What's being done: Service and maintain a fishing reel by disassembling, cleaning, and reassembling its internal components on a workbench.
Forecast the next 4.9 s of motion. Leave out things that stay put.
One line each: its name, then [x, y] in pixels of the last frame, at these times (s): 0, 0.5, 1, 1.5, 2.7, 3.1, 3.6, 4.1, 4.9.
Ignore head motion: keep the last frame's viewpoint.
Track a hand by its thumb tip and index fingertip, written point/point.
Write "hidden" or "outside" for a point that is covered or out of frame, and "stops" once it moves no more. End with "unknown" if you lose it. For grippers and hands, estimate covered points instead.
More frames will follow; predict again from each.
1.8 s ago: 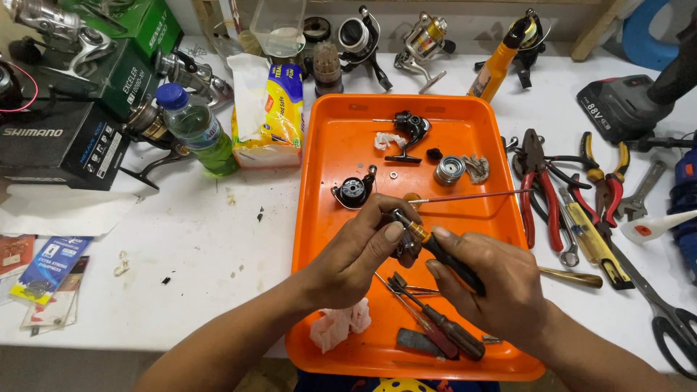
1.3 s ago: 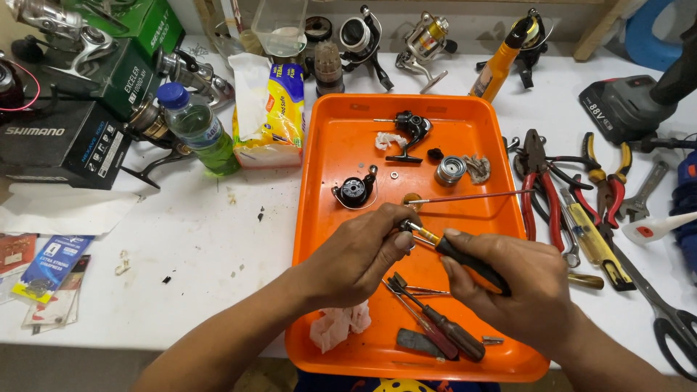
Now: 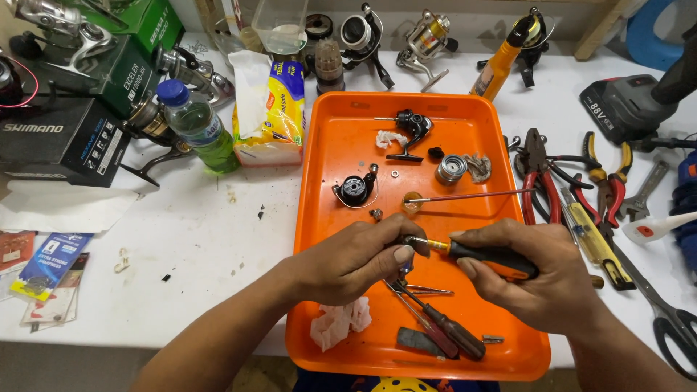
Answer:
black and orange screwdriver with gold collar: [474, 254] [450, 260] [443, 257] [469, 247] [436, 252] [464, 243] [468, 251] [467, 246] [466, 245]
metal reel handle with black knob: [407, 244] [406, 239] [404, 236] [404, 227] [400, 219] [402, 228] [404, 242] [403, 231] [403, 231]
left hand: [407, 252]/[421, 252] [401, 238]/[420, 235] [401, 232]/[417, 232] [406, 235]/[416, 212] [403, 222]/[412, 210] [404, 238]/[416, 221] [399, 246]/[416, 245] [404, 242]/[413, 229] [406, 244]/[413, 230]
right hand: [461, 266]/[456, 239] [441, 270]/[446, 235] [435, 265]/[442, 236] [456, 256]/[453, 235] [426, 255]/[434, 230] [450, 257]/[450, 230] [454, 267]/[453, 236] [453, 256]/[450, 234] [451, 258]/[450, 233]

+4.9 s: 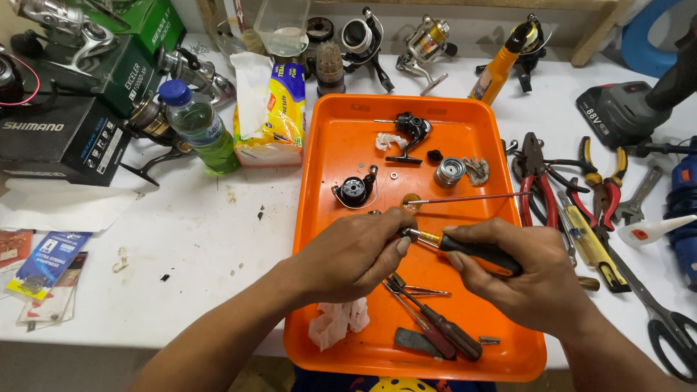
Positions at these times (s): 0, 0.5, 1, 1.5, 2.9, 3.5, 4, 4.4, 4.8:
black and orange screwdriver with gold collar: [466, 248] [463, 247] [447, 248] [457, 248] [462, 233] [464, 230] [481, 218] [464, 229] [431, 270]
metal reel handle with black knob: [404, 233] [404, 242] [401, 225] [402, 223] [273, 195] [278, 196] [285, 196] [385, 226] [338, 214]
left hand: [407, 246]/[414, 232] [403, 247]/[418, 242] [400, 226]/[412, 218] [403, 228]/[407, 211] [273, 208]/[264, 189] [262, 218]/[272, 207] [293, 212]/[297, 198] [377, 235]/[390, 216] [369, 238]/[346, 233]
right hand: [451, 260]/[451, 236] [456, 258]/[450, 235] [437, 261]/[445, 228] [444, 260]/[447, 229] [453, 245]/[452, 215] [454, 246]/[454, 212] [478, 226]/[473, 198] [458, 251]/[455, 218] [423, 281]/[412, 263]

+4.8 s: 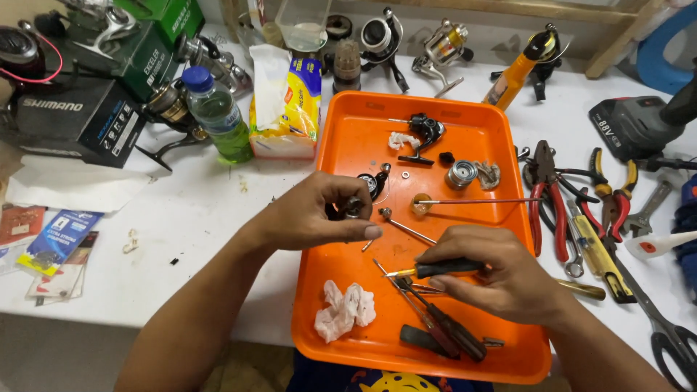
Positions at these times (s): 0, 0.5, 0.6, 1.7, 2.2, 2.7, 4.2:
black and orange screwdriver with gold collar: [439, 268] [393, 290] [393, 287] [435, 254] [444, 272] [447, 266] [460, 262]
metal reel handle with black knob: [350, 208] [338, 273] [342, 281] [366, 247] [371, 255] [360, 245] [408, 245]
large crumpled white tissue: [344, 310] [337, 314] [342, 315] [383, 279] [386, 286] [376, 282] hidden
left hand: [379, 233]/[356, 227] [331, 287]/[322, 280] [334, 297]/[318, 287] [386, 262]/[383, 257] [389, 271]/[386, 264] [378, 264]/[380, 258] [403, 254]/[412, 232]
right hand: [430, 278]/[420, 260] [392, 298]/[385, 286] [396, 292]/[385, 280] [427, 261]/[423, 246] [424, 274]/[407, 266] [432, 265]/[419, 260] [415, 267]/[436, 248]

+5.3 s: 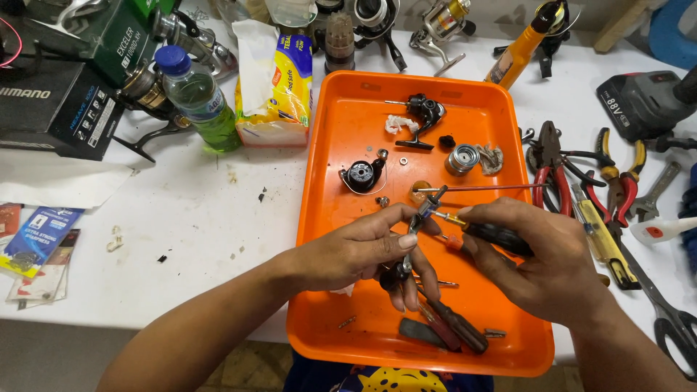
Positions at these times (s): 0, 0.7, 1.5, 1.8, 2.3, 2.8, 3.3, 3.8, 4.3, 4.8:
black and orange screwdriver with gold collar: [486, 232] [449, 251] [487, 230] [472, 228] [463, 234] [455, 243] [443, 247] [466, 231] [464, 238] [468, 233]
metal reel handle with black knob: [411, 234] [409, 235] [401, 226] [398, 216] [400, 216] [404, 230] [401, 222] [402, 232] [404, 232] [408, 242]
left hand: [414, 240]/[436, 238] [417, 241]/[427, 233] [406, 227]/[425, 226] [402, 227]/[422, 213] [404, 225]/[416, 221] [411, 238]/[421, 235] [410, 231]/[418, 226] [402, 248]/[424, 242] [404, 244]/[427, 243] [398, 260]/[431, 255]
right hand: [464, 245]/[466, 218] [436, 250]/[435, 228] [467, 243]/[461, 225] [459, 247]/[460, 216] [446, 250]/[448, 219] [441, 251]/[442, 234] [427, 247]/[433, 229] [449, 237]/[445, 222] [447, 242]/[445, 226] [460, 228]/[451, 236]

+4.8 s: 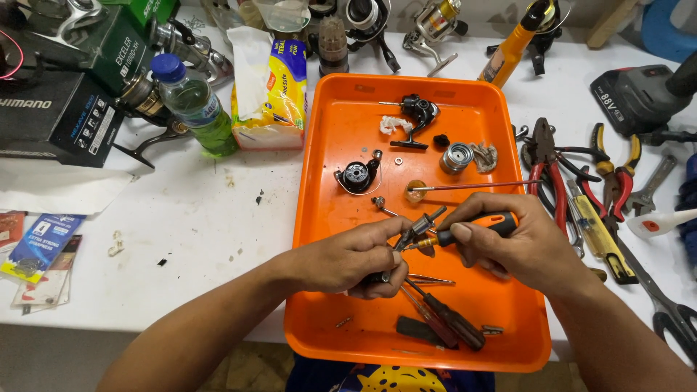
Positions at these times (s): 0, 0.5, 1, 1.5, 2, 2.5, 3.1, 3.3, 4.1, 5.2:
black and orange screwdriver with gold collar: [463, 232] [470, 229] [485, 228] [467, 255] [433, 259] [473, 233] [466, 240] [470, 234] [471, 233] [450, 255]
metal reel handle with black knob: [403, 242] [394, 229] [387, 220] [400, 233] [400, 228] [404, 241] [405, 242] [407, 246] [405, 244] [394, 229]
left hand: [393, 260]/[426, 255] [410, 248]/[403, 248] [405, 247]/[391, 246] [401, 254]/[410, 242] [407, 244]/[420, 241] [402, 263]/[424, 253] [407, 262]/[426, 257] [405, 266]/[440, 252] [395, 265]/[431, 257] [394, 251]/[426, 237]
right hand: [454, 227]/[446, 236] [459, 226]/[449, 232] [480, 222]/[468, 220] [447, 256]/[451, 240] [423, 263]/[428, 245] [459, 229]/[461, 235] [449, 234]/[458, 242] [455, 224]/[462, 243] [461, 225]/[464, 235] [429, 256]/[431, 239]

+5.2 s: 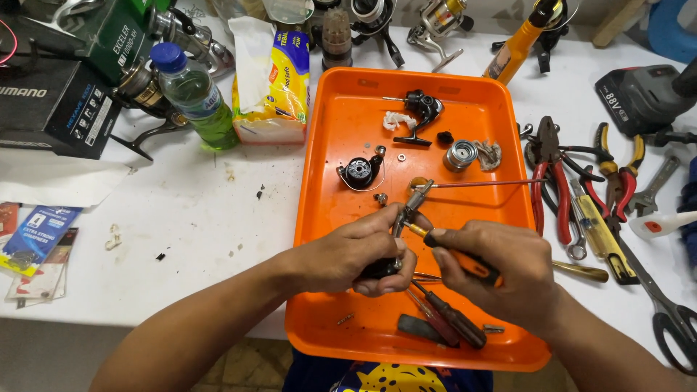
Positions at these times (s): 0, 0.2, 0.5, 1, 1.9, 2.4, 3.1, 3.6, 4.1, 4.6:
black and orange screwdriver with gold collar: [455, 253] [474, 234] [456, 261] [472, 239] [470, 235] [491, 225] [486, 219] [483, 221] [482, 221] [462, 248]
metal reel handle with black knob: [399, 225] [405, 246] [406, 232] [408, 249] [407, 250] [403, 234] [396, 216] [390, 215] [393, 212] [400, 222]
left hand: [398, 248]/[431, 235] [400, 269]/[450, 248] [419, 245]/[438, 243] [414, 268]/[443, 258] [407, 274]/[453, 248] [416, 257]/[434, 244] [415, 227]/[411, 242] [419, 235]/[413, 236] [409, 235]/[421, 226] [400, 246]/[419, 239]
right hand: [434, 254]/[436, 237] [463, 231]/[463, 236] [441, 262]/[444, 243] [458, 235]/[464, 248] [458, 229]/[458, 240] [489, 212]/[485, 224] [485, 202]/[481, 217] [476, 205]/[476, 223] [473, 224]/[462, 210] [439, 254]/[442, 232]

